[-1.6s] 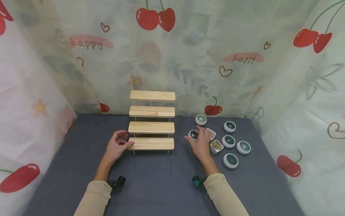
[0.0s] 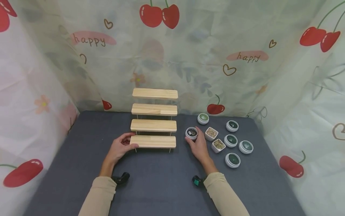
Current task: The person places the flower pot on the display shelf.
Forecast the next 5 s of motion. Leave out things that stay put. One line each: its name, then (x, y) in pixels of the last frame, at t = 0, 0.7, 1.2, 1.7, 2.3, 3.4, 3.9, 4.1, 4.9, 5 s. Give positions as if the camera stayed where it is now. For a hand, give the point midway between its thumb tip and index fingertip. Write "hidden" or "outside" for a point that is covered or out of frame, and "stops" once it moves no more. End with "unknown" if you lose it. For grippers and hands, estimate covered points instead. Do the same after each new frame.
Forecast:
round white pot with black top: (191, 133) (182, 125) (169, 127) (156, 132) (145, 136) (142, 138) stops
right hand: (191, 131) (181, 125) (168, 126) (157, 132) (147, 136) (144, 137) (149, 137) (155, 135) (184, 131) (188, 130)

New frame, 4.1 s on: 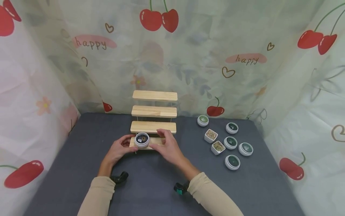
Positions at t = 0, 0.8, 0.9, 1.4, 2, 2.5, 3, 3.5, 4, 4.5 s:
square white pot with olive-brown gravel: (218, 148) (218, 148) (218, 148) (218, 148) (218, 148) (216, 146) (216, 144) (215, 140) (206, 134) (191, 131)
right hand: (154, 136) (183, 132) (188, 132) (208, 134) (213, 139) (214, 142) (213, 140) (213, 137) (203, 132) (189, 129)

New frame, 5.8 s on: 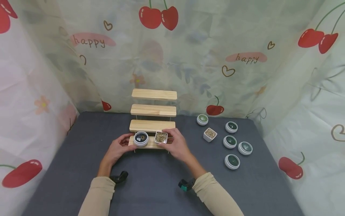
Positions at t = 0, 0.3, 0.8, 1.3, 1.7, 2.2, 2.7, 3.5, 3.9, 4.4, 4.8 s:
right hand: (161, 137) (160, 137) (159, 136) (160, 136) (168, 134) (195, 132) (218, 138) (225, 151) (227, 154) (228, 159) (228, 157)

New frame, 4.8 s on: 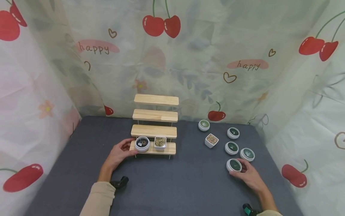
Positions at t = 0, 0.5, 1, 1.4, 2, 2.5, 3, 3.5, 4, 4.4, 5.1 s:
round white pot with dark green top: (234, 166) (223, 158) (209, 145) (198, 135) (174, 125) (156, 124) (145, 125) stops
right hand: (230, 163) (220, 156) (206, 143) (196, 134) (175, 125) (157, 123) (147, 125) (145, 126) (146, 126) (146, 126) (163, 124)

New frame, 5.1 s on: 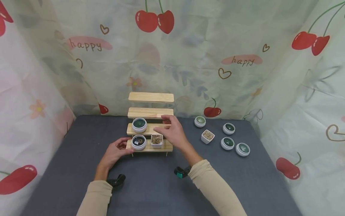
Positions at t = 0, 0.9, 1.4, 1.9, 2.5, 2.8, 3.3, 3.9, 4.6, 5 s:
square white pot with light tan gravel: (208, 136) (208, 136) (208, 136) (208, 136) (208, 136) (208, 135) (204, 129) (188, 123) (166, 123) (160, 123)
right hand: (159, 122) (202, 130) (206, 131) (205, 133) (205, 133) (205, 132) (200, 127) (187, 123) (167, 122) (161, 122)

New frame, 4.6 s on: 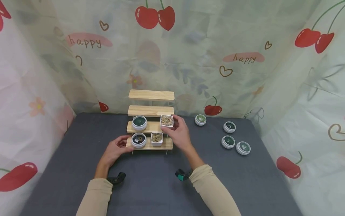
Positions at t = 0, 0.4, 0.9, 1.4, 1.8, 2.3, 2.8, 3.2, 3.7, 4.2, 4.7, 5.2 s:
square white pot with light tan gravel: (167, 121) (161, 121) (159, 121) stops
right hand: (167, 120) (161, 121) (160, 120) (159, 121) (158, 120) (158, 120) (166, 119) (182, 120) (210, 124) (239, 132) (246, 143) (242, 146)

